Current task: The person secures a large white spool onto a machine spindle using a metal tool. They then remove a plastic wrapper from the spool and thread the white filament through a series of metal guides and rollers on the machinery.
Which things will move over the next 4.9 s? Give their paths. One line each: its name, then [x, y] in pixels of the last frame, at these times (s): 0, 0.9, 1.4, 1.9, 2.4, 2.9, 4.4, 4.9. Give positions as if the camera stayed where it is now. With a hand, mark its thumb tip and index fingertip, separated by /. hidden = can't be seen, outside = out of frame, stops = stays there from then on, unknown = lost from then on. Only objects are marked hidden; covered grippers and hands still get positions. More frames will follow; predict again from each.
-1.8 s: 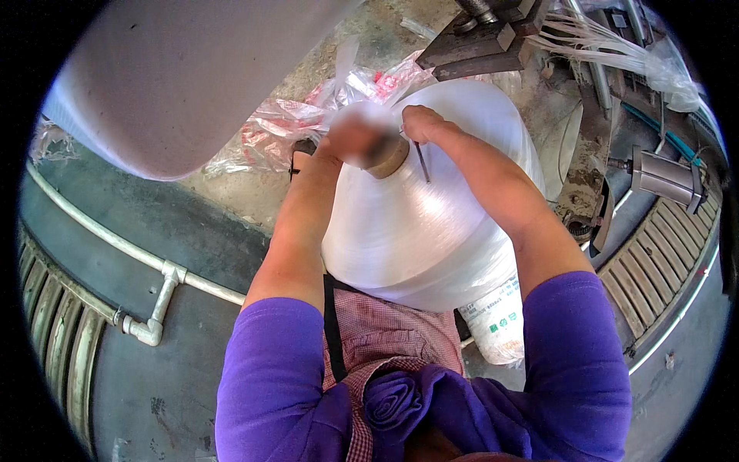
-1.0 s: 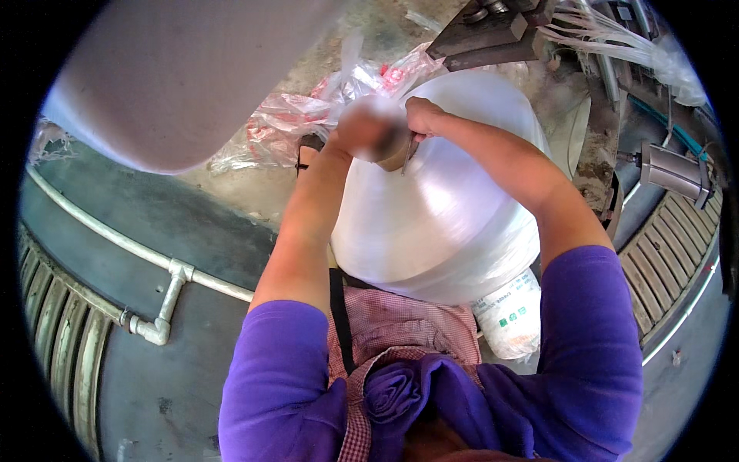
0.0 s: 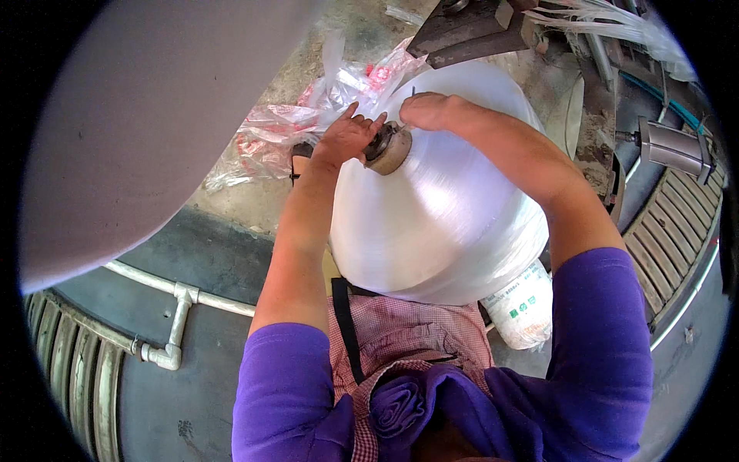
metal hex key: [411, 106] [415, 162] [415, 158] [394, 184] [411, 123] [413, 99] [381, 181] [389, 104]
right hand: [417, 120]/[413, 119] [402, 127]/[405, 131] [399, 125]/[401, 126] [404, 167]/[394, 160] [399, 113]/[422, 127] [410, 129]/[407, 124] [393, 141]/[394, 141] [391, 109]/[391, 119]

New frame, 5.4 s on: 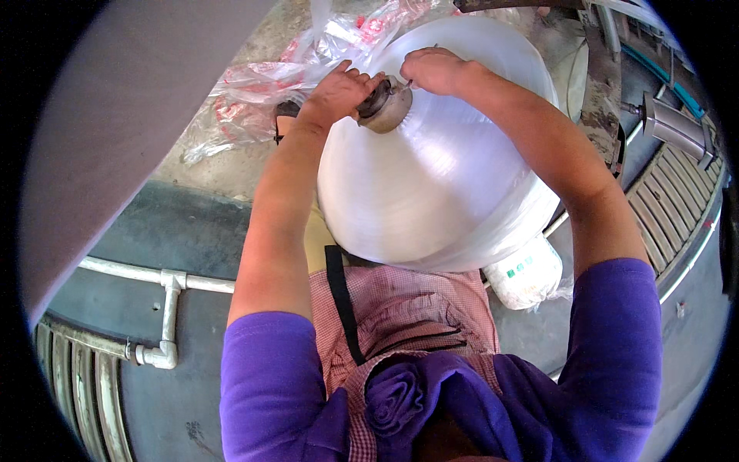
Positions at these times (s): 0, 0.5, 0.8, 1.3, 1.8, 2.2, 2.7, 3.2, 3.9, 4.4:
large white plastic film roll on a shaft: [436, 148] [440, 148] [439, 149] [438, 149] [436, 150] [448, 154] [472, 143] [486, 144] stops
metal hex key: [420, 66] [374, 45] [419, 124] [406, 130] [373, 136] [383, 107] [373, 84] [374, 48] [367, 83] [372, 84]
left hand: [349, 114]/[382, 75] [349, 110]/[379, 76] [351, 113]/[383, 74] [350, 113]/[382, 74] [358, 105]/[377, 79] [374, 128]/[373, 119] [374, 93]/[355, 84] [372, 56]/[373, 51] [369, 84]/[361, 77] [369, 99]/[363, 80]
right hand: [418, 81]/[417, 78] [400, 55]/[399, 52] [407, 84]/[403, 83] [401, 88]/[398, 90] [387, 89]/[386, 95] [378, 87]/[375, 95] [523, 142]/[537, 107] [528, 141]/[541, 104] [521, 133]/[539, 100] [523, 131]/[541, 98]

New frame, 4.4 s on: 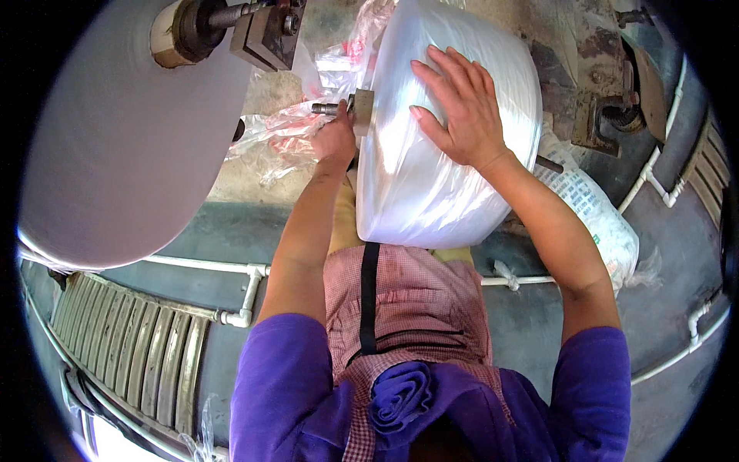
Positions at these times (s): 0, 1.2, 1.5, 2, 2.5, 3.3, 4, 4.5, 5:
large white plastic film roll on a shaft: [446, 127] [439, 120] [440, 118] [450, 123] [449, 103] [456, 89] [470, 75] [461, 80] [455, 77]
metal hex key: [349, 106] [344, 106] [347, 169] [365, 189] [348, 135] [367, 45] [388, 34] [386, 71] [390, 73]
left hand: [349, 119]/[342, 105] [344, 114]/[345, 109] [355, 172]/[364, 165] [368, 198]/[373, 185] [368, 142]/[343, 130] [384, 60]/[363, 51] [403, 47]/[385, 37] [404, 77]/[384, 68] [411, 83]/[395, 76]
right hand: [416, 109]/[419, 67] [427, 89]/[423, 50] [426, 86]/[425, 47] [414, 99]/[407, 57] [397, 63]/[410, 28] [481, 81]/[511, 61] unknown

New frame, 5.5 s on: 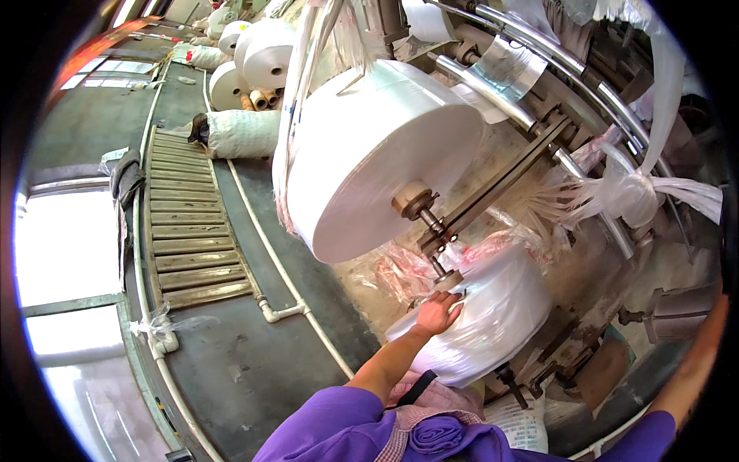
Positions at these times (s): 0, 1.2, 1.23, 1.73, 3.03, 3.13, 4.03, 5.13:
large white plastic film roll on a shaft: [483, 314] [472, 320] [472, 320] [476, 317] [493, 312] [497, 312] [507, 294] [510, 296]
metal hex key: [458, 296] [438, 302] [437, 302] [433, 301] [479, 266] [487, 261] [485, 249] [487, 256]
left hand: [461, 307]/[459, 297] [436, 318]/[440, 306] [436, 318]/[440, 306] [433, 316]/[435, 303] [484, 279]/[475, 269] [491, 273]/[482, 262] [491, 260]/[481, 247] [494, 265]/[490, 254]
right hand: [707, 271]/[705, 273] [511, 331]/[515, 334] [512, 331]/[515, 334] [511, 325]/[517, 336] [499, 343]/[504, 342] [506, 337]/[512, 338] [534, 303]/[538, 310] unknown

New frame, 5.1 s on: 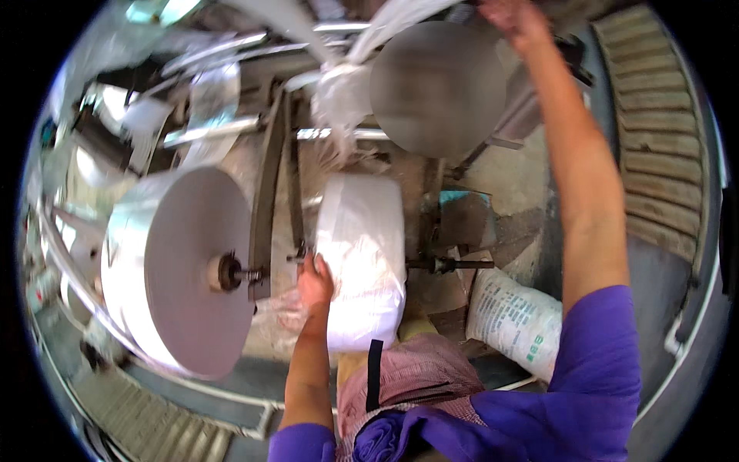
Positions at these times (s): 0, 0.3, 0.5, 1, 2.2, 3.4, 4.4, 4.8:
large white plastic film roll on a shaft: [361, 260] [360, 259] [367, 256] [366, 259] [360, 268] [361, 269] [366, 292] [360, 307]
metal hex key: [312, 253] [315, 248] [320, 243] [317, 242] [325, 253] [312, 256] [315, 301] [316, 323]
left hand: [323, 254]/[314, 248] [326, 253]/[317, 247] [330, 251]/[321, 245] [326, 251]/[318, 246] [339, 266]/[329, 258] [327, 268]/[313, 256] [331, 320]/[316, 302] [332, 338]/[317, 321]
right hand: outside outside outside [518, 14]/[510, 11] [393, 267]/[413, 247] [387, 276]/[409, 258] [392, 329]/[419, 310] [371, 332]/[379, 312]

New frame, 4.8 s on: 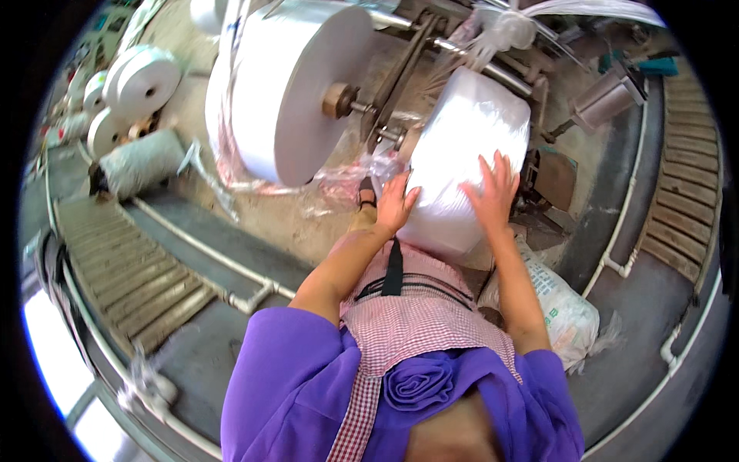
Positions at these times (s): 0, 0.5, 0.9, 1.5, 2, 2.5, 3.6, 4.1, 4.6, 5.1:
large white plastic film roll on a shaft: [464, 159] [453, 185] [456, 179] [489, 190] [495, 182] [485, 174] [519, 281] [499, 194] [502, 175] [555, 182]
metal hex key: [408, 172] [197, 299] hidden hidden hidden hidden hidden hidden hidden hidden
left hand: [418, 191]/[407, 173] [205, 305]/[196, 302] [138, 417]/[139, 417] [316, 231]/[323, 219] [389, 279]/[395, 273] [303, 274]/[304, 261] [386, 331]/[410, 326] [307, 428]/[342, 433] [435, 355]/[445, 358] [482, 333]/[500, 288]
right hand: [468, 184]/[485, 162] [468, 182]/[474, 184] [465, 194]/[472, 192] [418, 281]/[431, 279] [415, 288]/[396, 261] [330, 313]/[332, 301] [337, 444]/[294, 417] [480, 179]/[504, 152] [515, 115]/[534, 98] [465, 312]/[448, 278]

